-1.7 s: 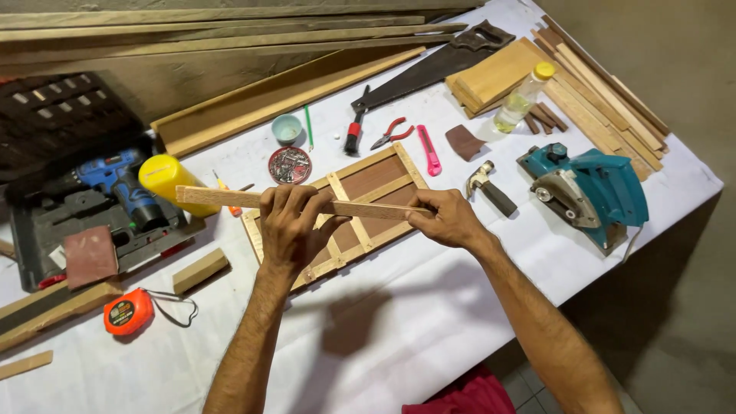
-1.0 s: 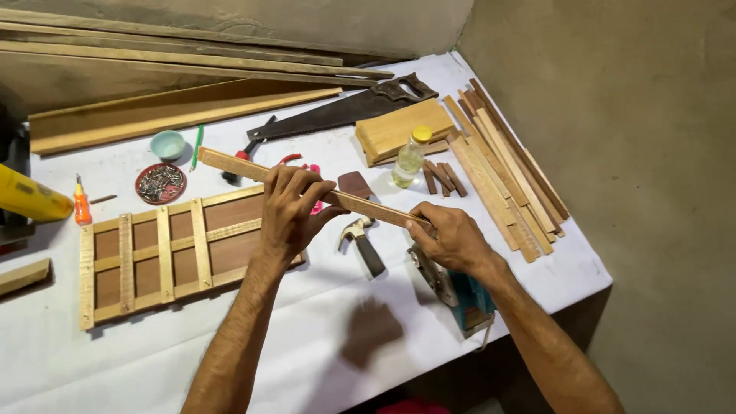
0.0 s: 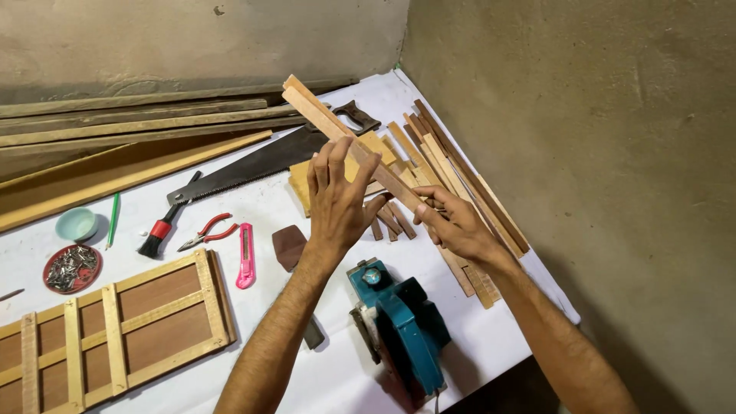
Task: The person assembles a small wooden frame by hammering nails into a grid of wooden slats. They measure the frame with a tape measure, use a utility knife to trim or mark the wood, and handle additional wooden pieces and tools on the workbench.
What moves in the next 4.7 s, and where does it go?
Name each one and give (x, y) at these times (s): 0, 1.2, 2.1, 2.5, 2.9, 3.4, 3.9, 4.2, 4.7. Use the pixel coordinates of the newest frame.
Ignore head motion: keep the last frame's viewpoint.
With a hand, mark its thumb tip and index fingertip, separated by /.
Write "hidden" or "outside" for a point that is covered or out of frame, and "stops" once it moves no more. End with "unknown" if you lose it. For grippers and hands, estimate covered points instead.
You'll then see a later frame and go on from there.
long light wooden strips: (360, 149) (453, 191) (450, 200) (446, 199) (447, 195) (445, 191) (444, 186) (443, 186) hidden
left hand: (389, 204)/(380, 164) (475, 227)/(447, 209) (469, 218)/(447, 205) (468, 223)/(449, 208) (498, 229)/(459, 206) (484, 230)/(462, 205) (483, 233)/(465, 212) (479, 231)/(460, 214) (464, 186)/(461, 178)
right hand: (419, 211)/(412, 194) (481, 223)/(485, 202) (475, 240)/(472, 214) (494, 241)/(501, 216) (505, 245)/(503, 223) (511, 244)/(508, 235) (501, 248)/(504, 242) (502, 244)/(497, 237) (502, 206)/(491, 202)

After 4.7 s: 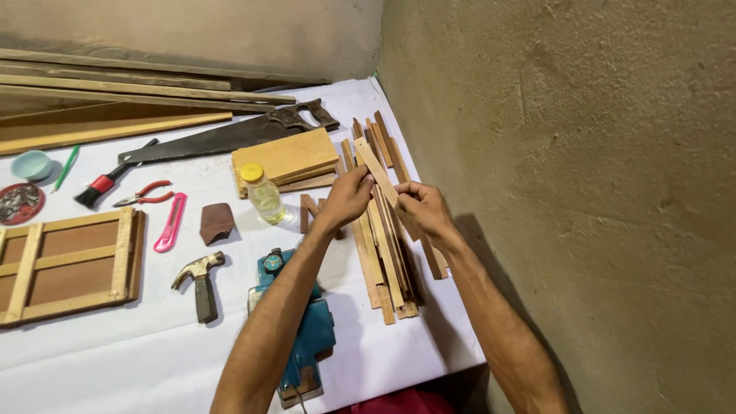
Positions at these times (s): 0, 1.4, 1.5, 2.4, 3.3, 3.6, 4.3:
short light wooden slat: (385, 184) outside outside outside outside outside outside
left hand: (372, 178)/(375, 172) (40, 202)/(65, 171) (37, 213)/(60, 181) outside outside outside outside
right hand: (399, 201)/(392, 197) (97, 208)/(103, 216) (89, 219)/(96, 227) outside outside outside outside

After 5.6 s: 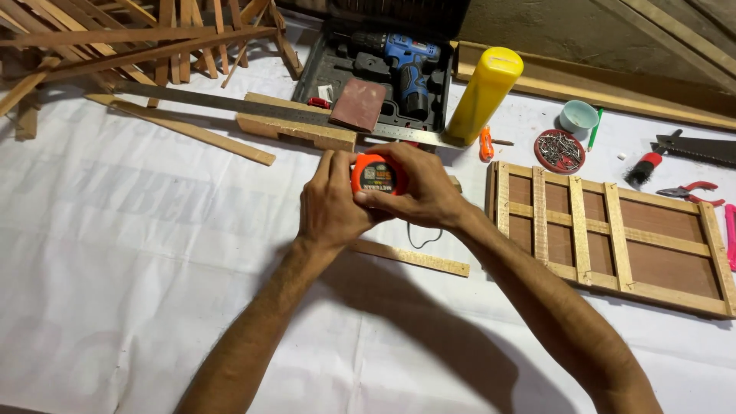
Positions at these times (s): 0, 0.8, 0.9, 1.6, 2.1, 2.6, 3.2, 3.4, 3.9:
orange tape measure: (378, 178) (453, 249) (466, 265) (456, 271) (535, 273) (536, 275) (484, 231) (404, 211) (340, 169)
left hand: (397, 198)/(353, 162) (379, 240)/(370, 239) (361, 236)/(352, 240) (347, 246)/(338, 247) (406, 245)/(393, 243) (410, 248)/(396, 245) (402, 222)/(400, 181) (380, 223)/(382, 180) (342, 189)/(326, 153)
right hand: (360, 204)/(369, 156) (443, 264)/(442, 250) (452, 259)/(435, 247) (437, 253)/(440, 258) (521, 248)/(513, 264) (518, 256)/(514, 264) (467, 239)/(482, 214) (398, 242)/(401, 179) (343, 194)/(358, 151)

